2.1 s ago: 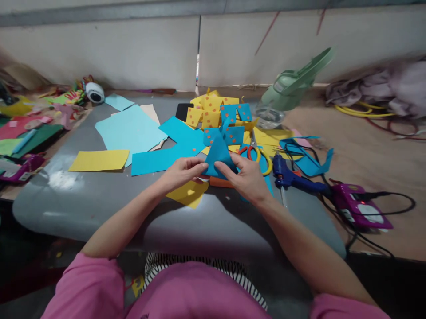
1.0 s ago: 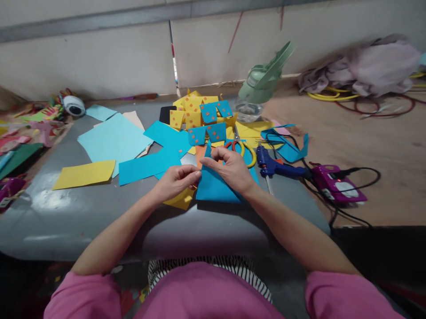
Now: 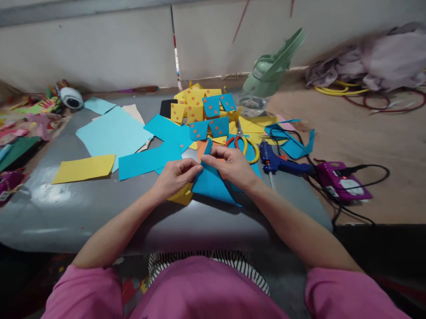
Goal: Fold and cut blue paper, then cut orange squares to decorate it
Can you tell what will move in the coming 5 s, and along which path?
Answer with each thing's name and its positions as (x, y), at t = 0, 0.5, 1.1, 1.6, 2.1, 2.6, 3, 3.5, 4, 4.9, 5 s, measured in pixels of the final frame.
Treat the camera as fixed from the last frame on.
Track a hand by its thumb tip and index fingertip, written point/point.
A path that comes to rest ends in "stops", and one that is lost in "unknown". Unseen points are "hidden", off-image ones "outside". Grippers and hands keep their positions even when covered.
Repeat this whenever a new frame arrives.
folded blue paper triangle: (210, 181) (215, 177) (194, 154) (185, 148) (177, 141) (179, 151) (176, 145) (176, 143) (177, 140) (177, 130) (178, 128)
left hand: (204, 165)/(197, 175) (210, 177)/(199, 181) (191, 149)/(186, 158) (177, 140)/(171, 149) (164, 136)/(161, 144) (167, 147)/(166, 153) (162, 140)/(160, 146) (159, 138)/(157, 147) (162, 129)/(164, 136) (185, 146)/(185, 158) (182, 143)/(180, 157)
right hand: (200, 154)/(212, 164) (204, 149)/(217, 159) (200, 163)/(213, 171) (204, 157)/(208, 164) (206, 154)/(209, 153) (203, 158)/(204, 160) (208, 153)/(211, 155) (210, 151)/(209, 156) (209, 150)/(211, 158) (198, 154)/(199, 161) (198, 153)/(200, 161)

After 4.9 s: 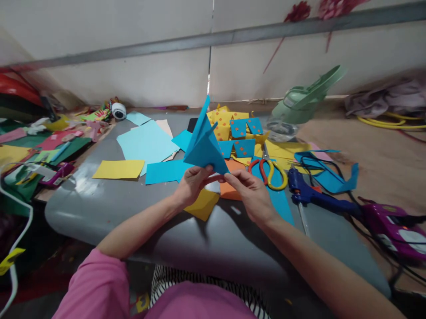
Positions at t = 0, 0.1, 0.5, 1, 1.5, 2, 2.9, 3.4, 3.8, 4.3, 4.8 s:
folded blue paper triangle: (206, 148) (207, 146) (206, 145) (207, 145) (210, 142) (201, 154) (218, 157) (220, 159) (216, 158) (218, 158) (204, 154)
left hand: (213, 164)/(209, 174) (209, 161)/(204, 173) (199, 150)/(194, 158) (198, 152)/(199, 156) (205, 156)/(199, 166) (187, 142)/(201, 152) (226, 184)/(226, 182) (217, 169)/(220, 175) (210, 161)/(209, 171) (216, 167)/(213, 179) (211, 163)/(204, 170)
right hand: (223, 173)/(222, 179) (223, 172)/(223, 179) (224, 171)/(224, 179) (228, 167)/(229, 175) (225, 171)/(225, 178) (231, 169)/(229, 170) (225, 171)/(227, 169) (230, 163)/(236, 178) (227, 165)/(226, 180) (219, 172)/(238, 186) (265, 159)/(264, 162)

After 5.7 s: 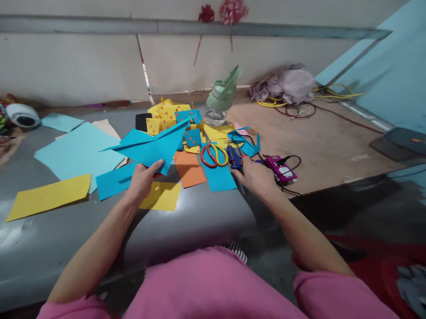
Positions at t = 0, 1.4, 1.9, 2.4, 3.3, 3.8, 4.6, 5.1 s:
folded blue paper triangle: (157, 149) (148, 144) (140, 141) (141, 142) stops
red and yellow scissors: (212, 150) (203, 192) (189, 196) (188, 196) (184, 194) stops
left hand: (165, 158)/(162, 165) (154, 151)/(153, 154) (144, 147)/(145, 148) (146, 147)/(148, 152) (149, 148)/(151, 154) (150, 149)/(152, 157) (151, 149)/(153, 157) (147, 149)/(152, 154)
right hand: (234, 168)/(242, 162) (201, 207)/(201, 195) (184, 208)/(189, 203) (185, 203)/(184, 203) (178, 200)/(178, 203) stops

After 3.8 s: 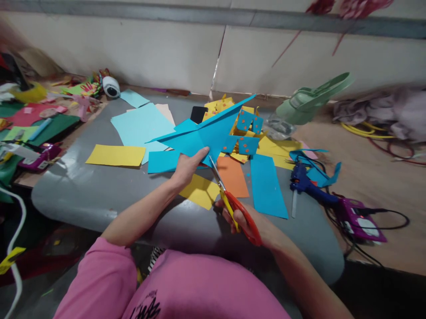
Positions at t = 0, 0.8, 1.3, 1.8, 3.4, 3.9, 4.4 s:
left hand: (211, 145)/(206, 153) (211, 146)/(206, 153) (208, 145)/(206, 150) (210, 145)/(206, 153) (211, 145)/(206, 154) (206, 145)/(198, 162) (205, 146)/(197, 162)

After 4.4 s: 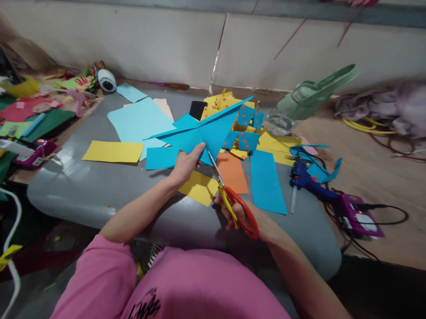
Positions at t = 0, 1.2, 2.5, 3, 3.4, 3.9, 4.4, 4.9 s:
folded blue paper triangle: (204, 136) (210, 144) (215, 144) (218, 145) (220, 146) (223, 147) stops
red and yellow scissors: hidden (232, 193) (236, 191) (236, 191) (237, 191) stops
left hand: (205, 142)/(196, 158) (206, 143)/(202, 162) (211, 147)/(207, 171) (213, 149)/(208, 172) (215, 149)/(208, 172) (217, 151)/(208, 174) stops

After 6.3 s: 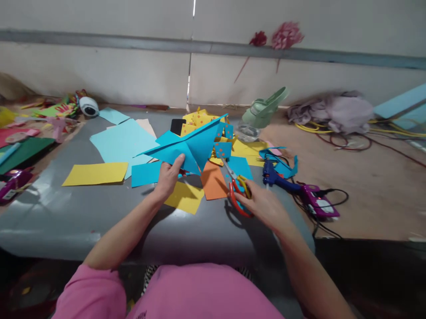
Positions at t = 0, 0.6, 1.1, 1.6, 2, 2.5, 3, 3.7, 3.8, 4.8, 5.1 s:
folded blue paper triangle: (190, 149) (198, 159) (196, 178) (193, 186) stops
red and yellow scissors: (236, 185) (243, 175) stops
left hand: (186, 153)/(184, 169) (191, 158)/(185, 170) (190, 188)/(185, 198) (192, 174)/(192, 172) (189, 169)/(192, 166) (191, 173)/(196, 173) (191, 177)/(196, 178) (191, 176)/(196, 177) (191, 176)/(196, 177) (190, 176)/(196, 177) (187, 177)/(196, 177)
right hand: (232, 191)/(237, 186) (230, 174)/(234, 159) (214, 178)/(208, 179) (205, 183)/(206, 185) (204, 183)/(202, 176) (202, 188)/(201, 185) (203, 189)/(199, 182) (201, 219)/(204, 211) (201, 221)/(200, 212) (202, 216)/(196, 211) (202, 199)/(194, 194)

